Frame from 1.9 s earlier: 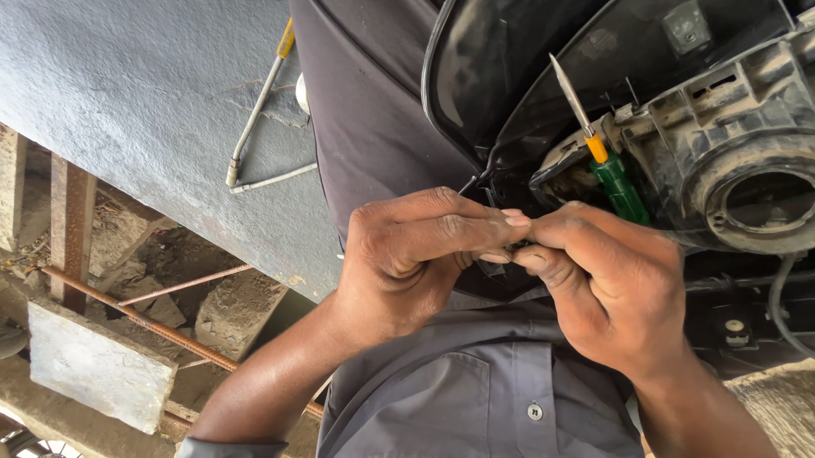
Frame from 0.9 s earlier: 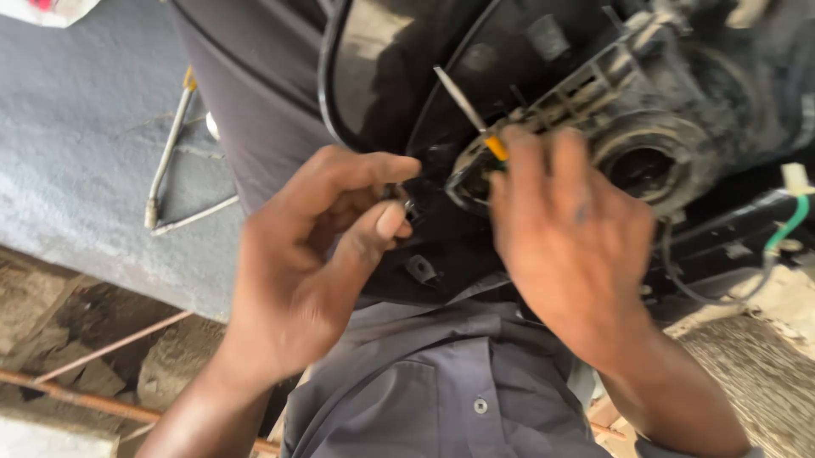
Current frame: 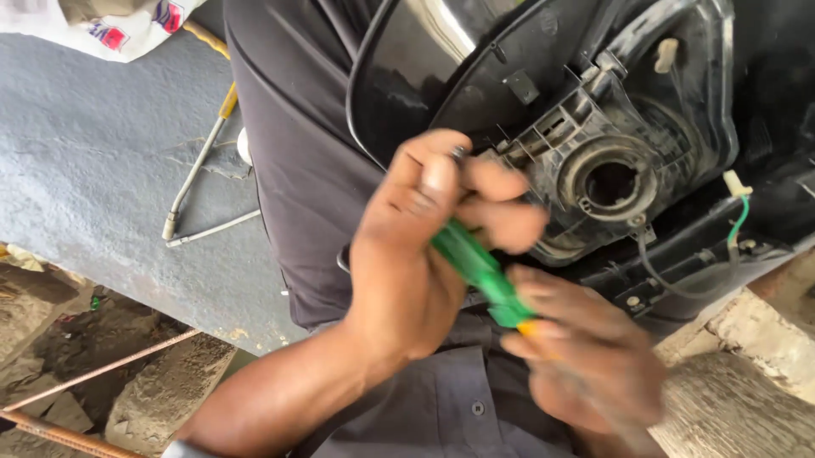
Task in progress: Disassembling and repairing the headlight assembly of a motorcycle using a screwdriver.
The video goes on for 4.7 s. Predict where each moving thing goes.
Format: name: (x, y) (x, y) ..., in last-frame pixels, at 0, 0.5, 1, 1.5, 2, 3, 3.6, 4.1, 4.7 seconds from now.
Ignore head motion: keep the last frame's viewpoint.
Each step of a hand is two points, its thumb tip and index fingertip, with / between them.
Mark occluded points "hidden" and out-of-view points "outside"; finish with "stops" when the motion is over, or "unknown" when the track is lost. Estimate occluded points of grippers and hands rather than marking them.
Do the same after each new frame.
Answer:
green-handled screwdriver: (499, 295) (323, 196) (348, 205) (407, 250) (724, 292) (462, 225) (487, 242) (471, 224) (457, 232)
small black fastener clip: (458, 154) outside outside (332, 62) (395, 188) (355, 159) (357, 168) stops
left hand: (422, 158)/(454, 141) (102, 29)/(133, 55) (149, 27)/(197, 13) (298, 96)/(346, 87) (390, 202)/(408, 151) (351, 160)/(365, 151) (357, 169)/(368, 156) (363, 170)/(373, 158) (362, 175)/(375, 164)
right hand: (507, 332)/(532, 317) (576, 346)/(563, 315) (448, 279)/(439, 232) (436, 274)/(469, 216) (656, 275)/(684, 240) (472, 247)/(463, 200) (496, 261)/(486, 216) (481, 234)/(457, 198) (471, 259)/(456, 208)

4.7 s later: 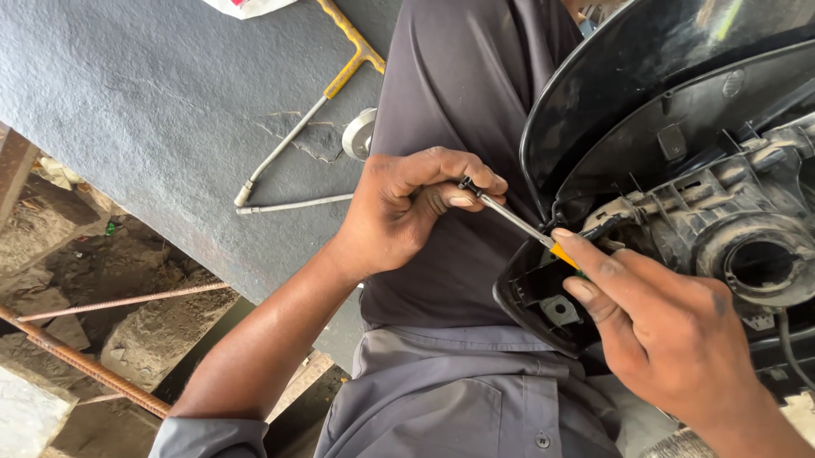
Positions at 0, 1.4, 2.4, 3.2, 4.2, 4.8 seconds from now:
green-handled screwdriver: (568, 258) (648, 259) (624, 248) (635, 297) (617, 279) (587, 282)
small black fastener clip: (470, 187) (526, 192) (579, 256) (552, 227) (534, 206) (515, 203)
left hand: (474, 190)/(492, 181) (513, 208)/(535, 161) (581, 281)/(590, 240) (556, 249)/(573, 221) (531, 210)/(549, 191) (512, 204)/(530, 187)
right hand: (574, 285)/(566, 232) (600, 252)/(607, 229) (621, 274)/(607, 230) (646, 327)/(647, 286) (631, 313)/(620, 268) (611, 302)/(578, 274)

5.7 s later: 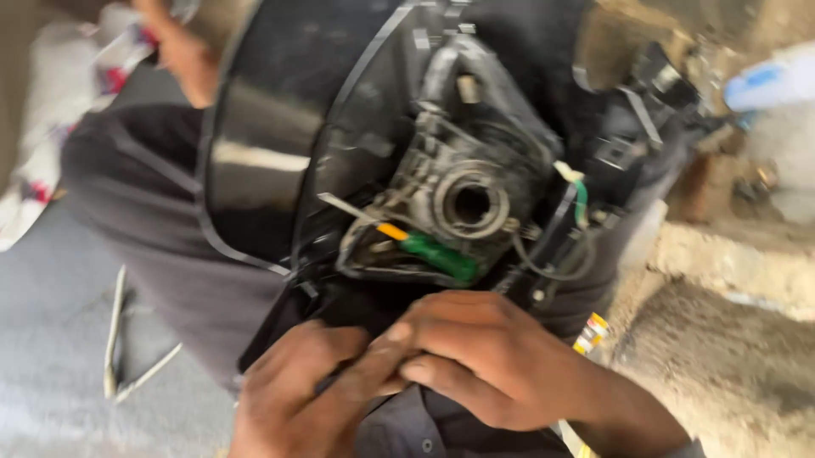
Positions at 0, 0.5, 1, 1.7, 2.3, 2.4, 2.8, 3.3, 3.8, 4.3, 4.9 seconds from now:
green-handled screwdriver: (410, 240) (410, 240) (410, 240) (373, 233) (407, 274) (406, 285) (398, 274) (401, 300) (380, 293) (380, 288) (349, 272)
small black fastener clip: hidden hidden hidden (239, 234) (231, 242) (228, 248) (239, 249) (241, 272) (249, 262) (240, 257) (233, 245)
right hand: (412, 368)/(402, 345) (468, 378)/(448, 351) (478, 311)/(472, 270) (414, 284)/(379, 236) (379, 310)/(368, 243) (390, 316)/(373, 250) (380, 305)/(357, 245) (393, 313)/(375, 309) (351, 319)/(341, 277) (357, 310)/(344, 277) (334, 299)/(317, 256)

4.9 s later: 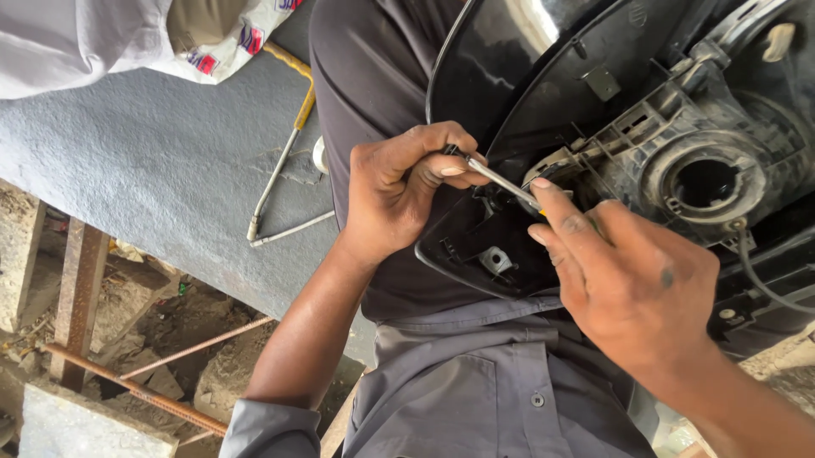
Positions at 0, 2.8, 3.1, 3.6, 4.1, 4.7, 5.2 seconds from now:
black motorcycle headlight assembly: (675, 130) (675, 130) (675, 130) (675, 130) (641, 86) (630, 162) (628, 181)
left hand: (456, 152)/(468, 141) (651, 233)/(683, 203) (551, 282)/(549, 261) (467, 265)/(345, 150) (423, 146)/(416, 37) outside outside

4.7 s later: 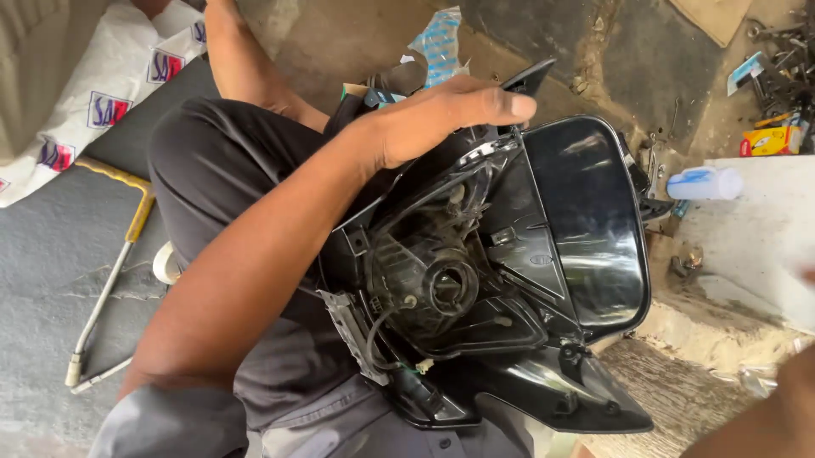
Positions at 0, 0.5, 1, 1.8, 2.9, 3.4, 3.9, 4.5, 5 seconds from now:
black motorcycle headlight assembly: (484, 267) (484, 282) (487, 293) (466, 279) (462, 231) (495, 245) (483, 253) stops
left hand: (517, 115)/(510, 117) (517, 119)/(535, 155) (548, 128)/(525, 179) (439, 115)/(465, 125) (364, 159)/(387, 121) (395, 115)/(439, 94) (390, 108)/(411, 131) (391, 113)/(415, 131) (379, 97)/(410, 122)
right hand: (691, 285)/(695, 277) (529, 154)/(527, 143) (532, 158)/(534, 148) (627, 209)/(620, 207) (714, 246)/(718, 249) (550, 163)/(535, 153) (435, 106)/(421, 96) (426, 101)/(412, 100) (443, 117)/(438, 122)

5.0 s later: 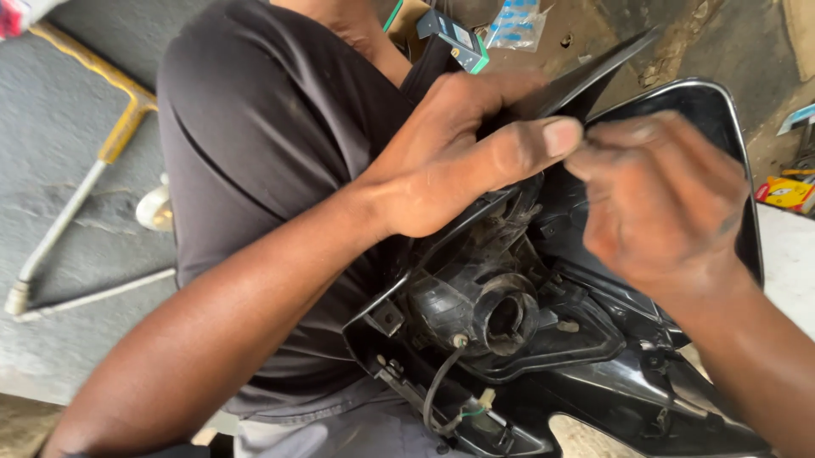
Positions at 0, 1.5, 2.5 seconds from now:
black motorcycle headlight assembly: (541, 286) (521, 288) (509, 294)
left hand: (576, 127)/(554, 144) (580, 160)/(550, 153) (531, 175)/(535, 166)
right hand: (596, 141)/(592, 152) (633, 146)/(643, 143) (562, 176)/(548, 160)

